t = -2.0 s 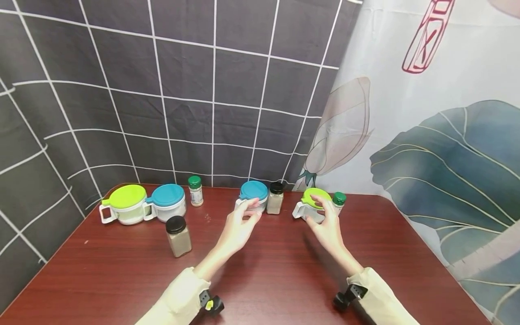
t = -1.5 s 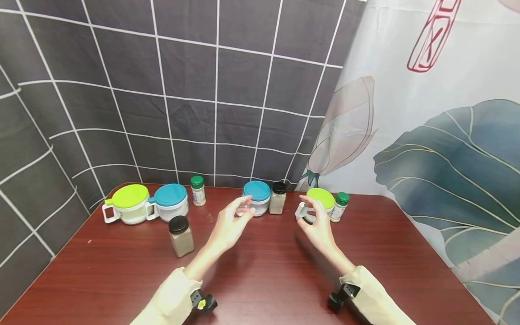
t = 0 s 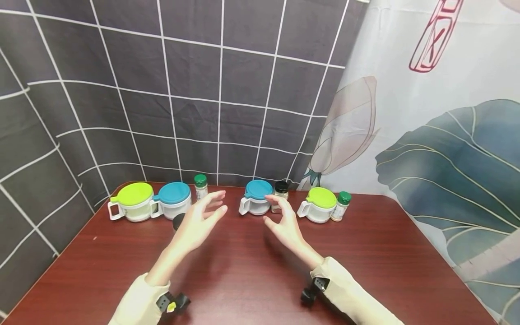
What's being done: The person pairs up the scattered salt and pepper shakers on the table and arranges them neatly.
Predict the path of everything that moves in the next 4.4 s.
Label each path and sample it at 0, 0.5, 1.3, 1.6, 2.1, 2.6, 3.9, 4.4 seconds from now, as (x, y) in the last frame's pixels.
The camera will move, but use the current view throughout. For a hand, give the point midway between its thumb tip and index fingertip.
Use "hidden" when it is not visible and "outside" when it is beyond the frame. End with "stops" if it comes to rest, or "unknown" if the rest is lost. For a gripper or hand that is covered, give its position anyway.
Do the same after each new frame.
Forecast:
left hand: (228, 202) (213, 199) (191, 194) (185, 193) (176, 194) (169, 196) (155, 201) (151, 200)
right hand: (268, 208) (258, 207) (239, 204) (232, 207) (224, 210) (216, 213) (200, 222) (193, 226)

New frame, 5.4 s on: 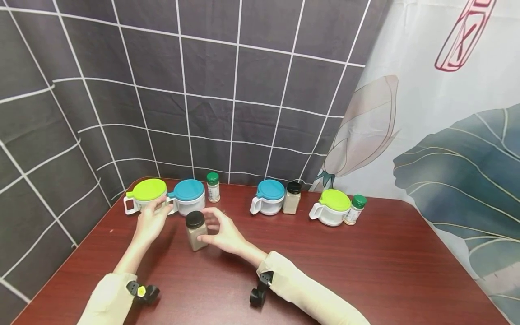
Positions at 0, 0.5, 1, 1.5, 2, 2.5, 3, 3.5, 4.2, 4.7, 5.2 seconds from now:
square pepper shaker with black cap: (197, 230) (200, 231) (202, 231) (202, 231) (202, 232) (202, 232) (203, 233) stops
left hand: (168, 200) (173, 198) (177, 198) (176, 202) (177, 205) (177, 207) (176, 209) stops
right hand: (201, 226) (203, 228) (206, 231) (206, 231) (205, 232) stops

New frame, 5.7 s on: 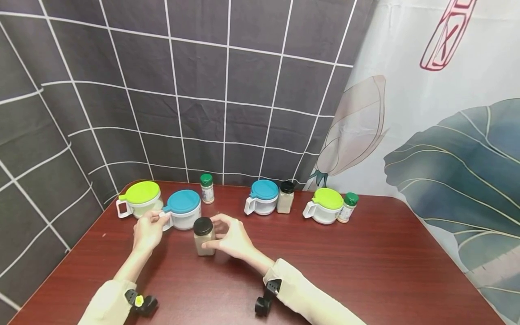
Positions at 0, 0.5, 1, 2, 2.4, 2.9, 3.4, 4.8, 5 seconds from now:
white seasoning pot with blue lid: (184, 209) (184, 211) (188, 212) (206, 218) (212, 219) (219, 220) (226, 221) (246, 224) (249, 225)
square pepper shaker with black cap: (204, 237) (213, 231) (218, 230) (236, 225) (242, 226) (249, 225) (256, 225) (277, 227) (279, 227)
left hand: (166, 215) (166, 217) (170, 218) (187, 223) (194, 224) (201, 223) (208, 224) (229, 226) (232, 227)
right hand: (207, 235) (215, 230) (221, 229) (239, 224) (245, 224) (252, 224) (259, 223) (280, 225) (282, 224)

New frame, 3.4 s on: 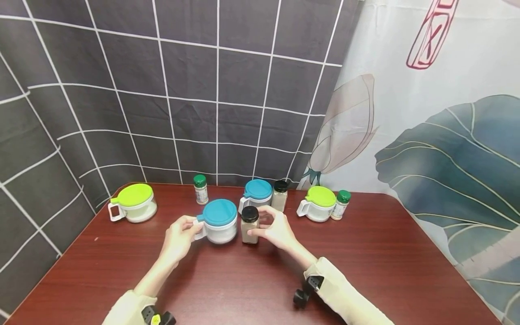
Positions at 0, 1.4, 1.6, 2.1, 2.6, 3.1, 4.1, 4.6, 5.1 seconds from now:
white seasoning pot with blue lid: (220, 221) (240, 224) (243, 225) (248, 224) (251, 223) (255, 223) stops
square pepper shaker with black cap: (249, 225) (270, 225) (273, 225) (280, 222) stops
left hand: (202, 225) (223, 226) (226, 227) (232, 226) (236, 225) (239, 225) stops
right hand: (253, 223) (274, 223) (276, 223) (283, 220) stops

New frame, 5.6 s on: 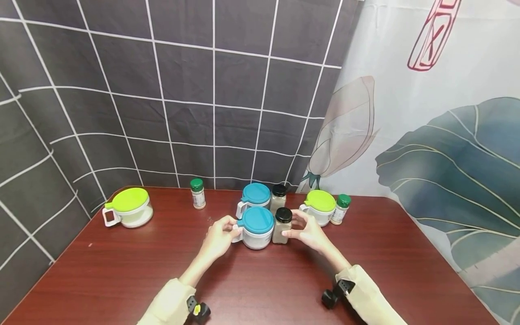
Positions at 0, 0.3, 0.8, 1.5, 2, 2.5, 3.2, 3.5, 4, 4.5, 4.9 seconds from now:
left hand: (242, 229) (243, 228) (243, 228) (245, 227) (245, 227) (245, 227) (239, 220) (233, 218) (222, 218) (210, 214) (199, 211)
right hand: (287, 224) (287, 223) (288, 223) (290, 223) (290, 223) (289, 222) (293, 213) (292, 210) (284, 205) (271, 202) (257, 200)

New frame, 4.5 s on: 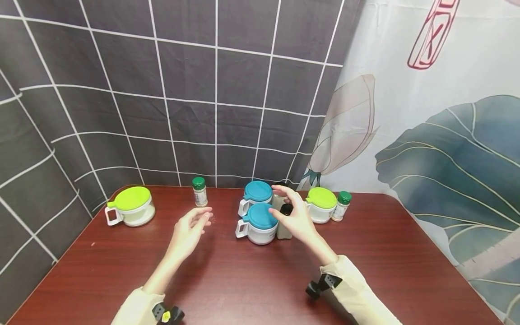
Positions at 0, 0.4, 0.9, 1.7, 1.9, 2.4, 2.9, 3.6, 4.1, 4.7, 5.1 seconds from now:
left hand: (213, 212) (203, 209) (193, 210) (175, 207) (172, 207) (161, 206) (147, 201) (148, 193) (138, 194) (127, 192) (118, 193)
right hand: (274, 199) (260, 197) (247, 198) (228, 197) (226, 195) (219, 193) (216, 190) (209, 186) (207, 184) stops

